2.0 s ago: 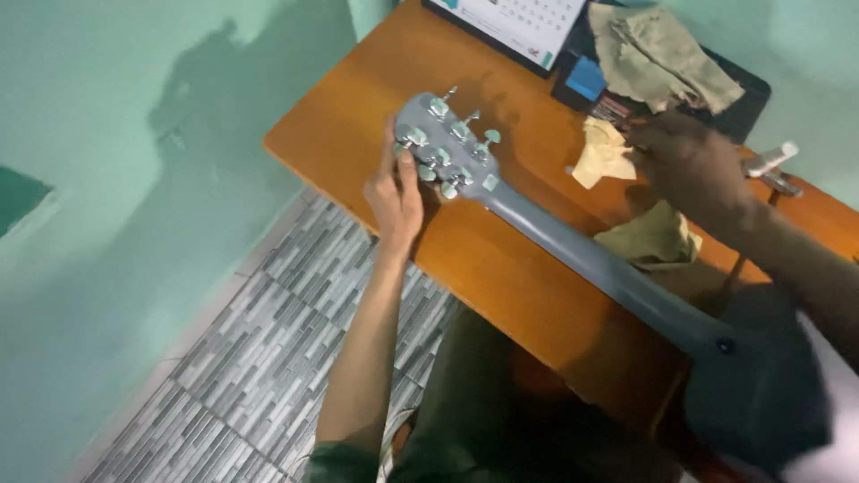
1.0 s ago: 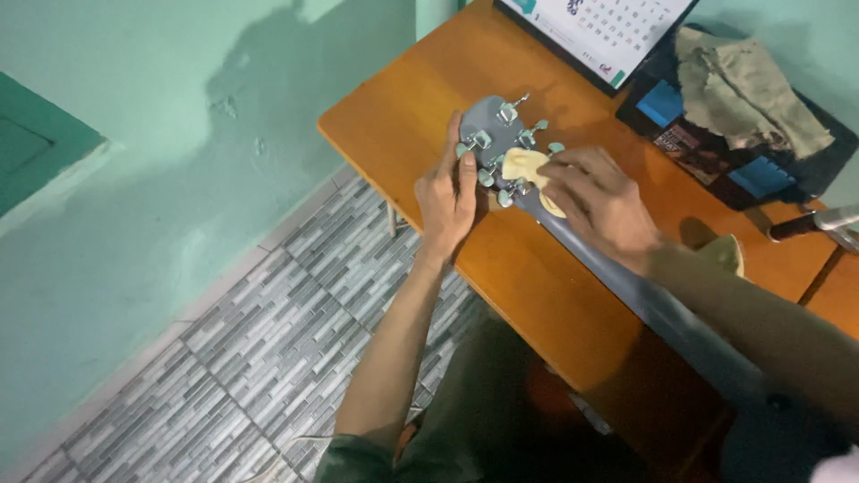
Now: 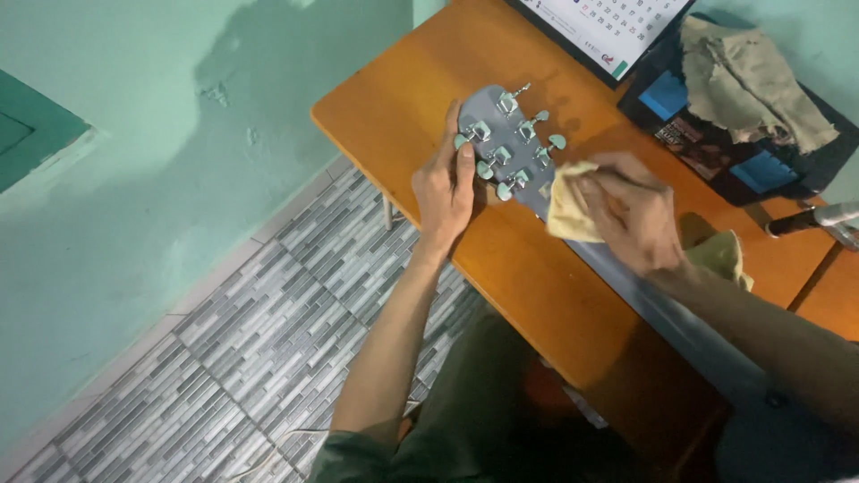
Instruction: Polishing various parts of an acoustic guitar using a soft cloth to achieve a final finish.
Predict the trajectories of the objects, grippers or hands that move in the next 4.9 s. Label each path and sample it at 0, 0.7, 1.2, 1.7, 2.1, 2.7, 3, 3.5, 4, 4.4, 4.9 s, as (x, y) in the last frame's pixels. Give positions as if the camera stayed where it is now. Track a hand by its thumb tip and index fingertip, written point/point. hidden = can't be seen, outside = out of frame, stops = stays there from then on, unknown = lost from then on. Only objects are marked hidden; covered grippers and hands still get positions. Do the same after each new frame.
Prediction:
small pale yellow cloth: (572, 204) (511, 114) (523, 136) (525, 137) (516, 114) (624, 145) (527, 103) (550, 148) (519, 124) (526, 124) (584, 198)
right hand: (587, 186)/(581, 173) (522, 138)/(507, 82) (543, 175)/(531, 117) (546, 201)/(523, 146) (523, 166)/(502, 115) (605, 119)/(641, 130) (544, 106)/(499, 88) (546, 183)/(526, 155) (499, 169)/(484, 108) (498, 168)/(488, 100) (596, 228)/(574, 198)

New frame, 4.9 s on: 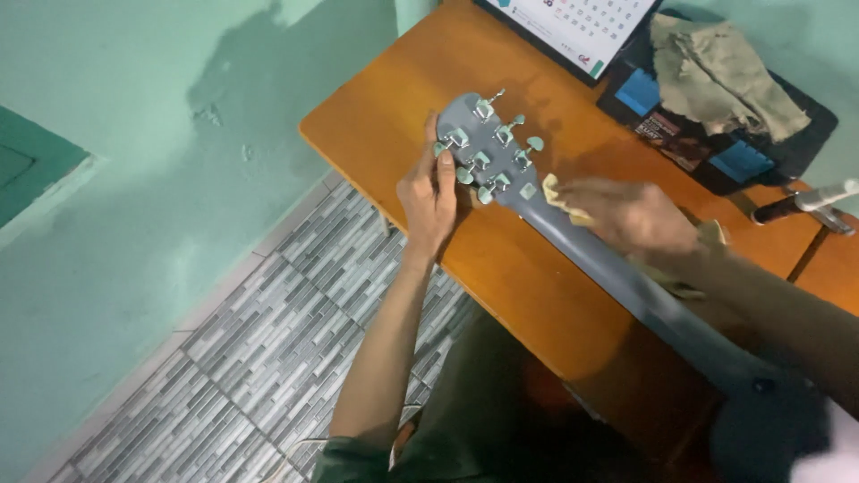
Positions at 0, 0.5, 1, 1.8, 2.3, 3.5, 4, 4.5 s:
small pale yellow cloth: (564, 200) (541, 141) (557, 141) (541, 148) (555, 161) (552, 172) (550, 141) (533, 154)
right hand: (577, 229)/(555, 201) (552, 115)/(538, 125) (563, 119)/(562, 107) (525, 143)/(531, 152) (536, 146)/(539, 152) (538, 126)/(554, 157) (543, 92)/(542, 135) (511, 118)/(541, 141)

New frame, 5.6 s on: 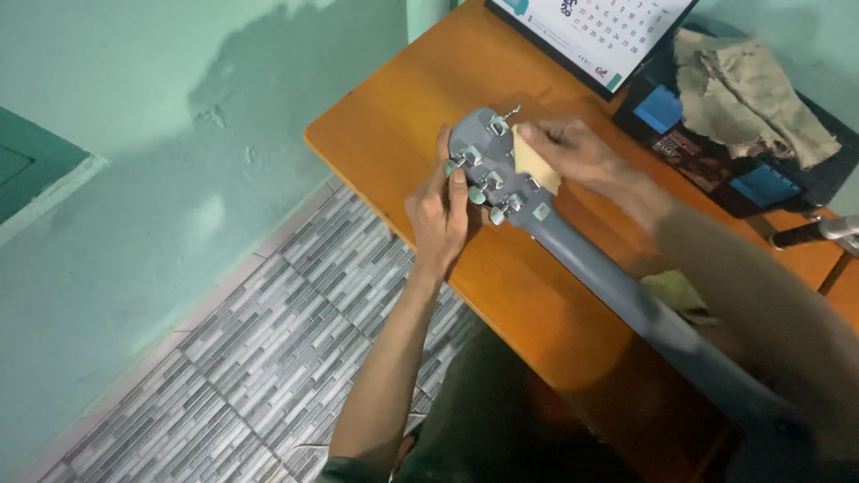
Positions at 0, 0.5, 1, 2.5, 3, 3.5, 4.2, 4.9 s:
small pale yellow cloth: (534, 161) (537, 164) (536, 145) (503, 112) (496, 98) (494, 88) (509, 194) (485, 157)
right hand: (520, 129)/(532, 160) (524, 141)/(531, 158) (532, 104)/(539, 151) (501, 102)/(523, 146) (496, 96)/(517, 133) (497, 90)/(514, 124) (523, 213)/(508, 156) (482, 170)/(461, 109)

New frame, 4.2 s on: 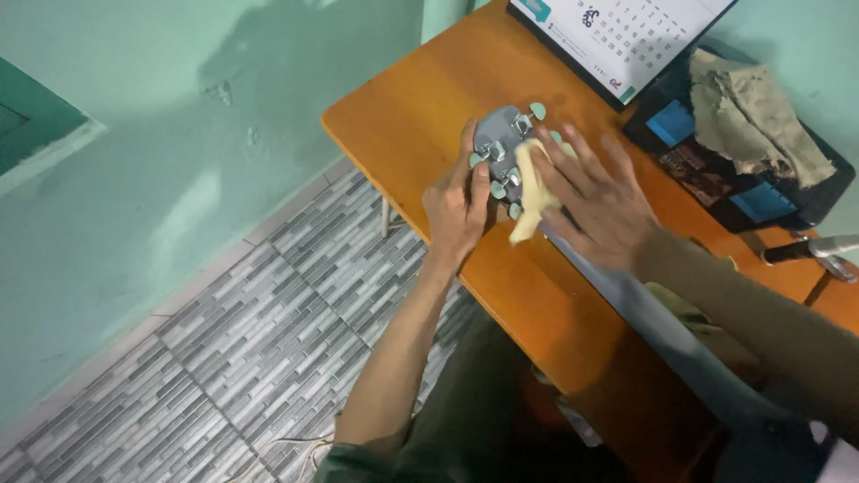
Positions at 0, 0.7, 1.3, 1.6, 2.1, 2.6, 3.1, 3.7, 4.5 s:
small pale yellow cloth: (532, 189) (512, 150) (509, 124) (522, 159) (489, 126) (504, 182) (515, 207) (505, 197) (508, 203)
left hand: (481, 168)/(470, 127) (482, 166)/(471, 124) (483, 170)/(472, 124) (479, 167)/(472, 123) (456, 177)/(475, 151) (456, 178)/(466, 123) stops
right hand: (543, 209)/(533, 152) (510, 162)/(491, 102) (513, 159)/(504, 96) (532, 201)/(514, 145) (540, 143)/(552, 89) (509, 237)/(508, 167) (549, 284)/(536, 211) (531, 261)/(519, 191) (526, 271)/(520, 194)

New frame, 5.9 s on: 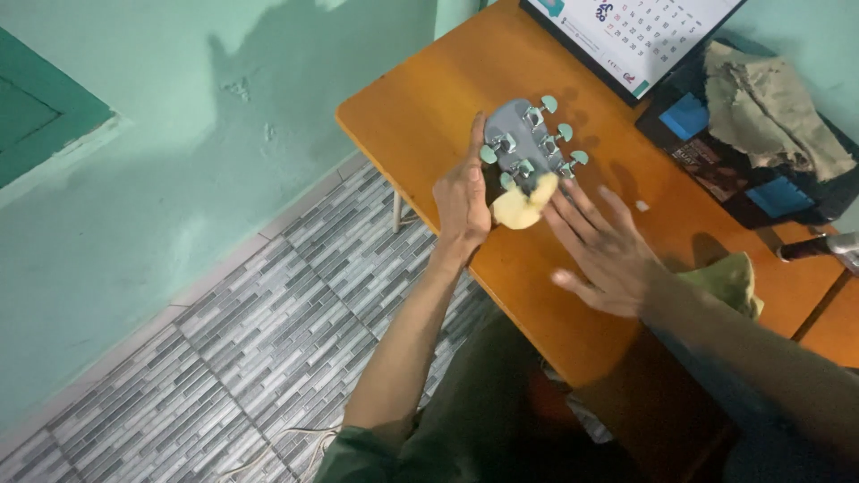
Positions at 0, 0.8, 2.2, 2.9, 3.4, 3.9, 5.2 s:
small pale yellow cloth: (522, 204) (471, 155) (494, 179) (489, 160) (499, 170) (496, 152) (509, 167)
left hand: (469, 170)/(477, 115) (451, 140)/(448, 138) (493, 137)/(481, 155) (461, 148)/(468, 164) (495, 150)/(486, 158) (478, 131)/(473, 143) (503, 162)/(501, 182)
right hand: (551, 273)/(545, 205) (634, 259)/(610, 207) (613, 280)/(605, 229) (615, 282)/(605, 234) (612, 283)/(604, 236) (613, 288)/(606, 241) (612, 286)/(604, 248)

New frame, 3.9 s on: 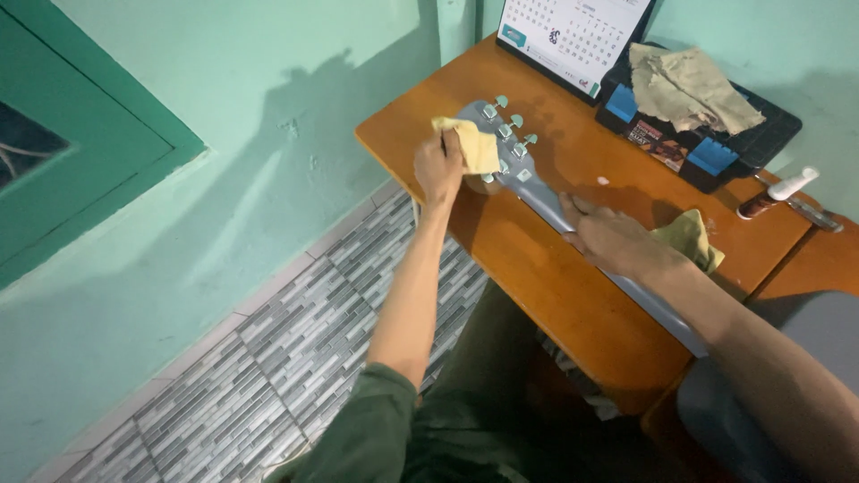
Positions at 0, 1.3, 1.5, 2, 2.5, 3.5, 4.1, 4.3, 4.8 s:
small pale yellow cloth: (471, 146) (476, 153) (478, 158) (485, 154) (483, 149) (480, 145) (478, 148) (479, 155) (487, 165)
left hand: (452, 130)/(454, 142) (468, 147)/(474, 167) (477, 151)/(479, 174) (479, 149)/(478, 182) (491, 142)/(486, 171) (476, 137)/(471, 167) (474, 146)/(472, 166) (495, 152)/(482, 180) (508, 171)/(492, 192)

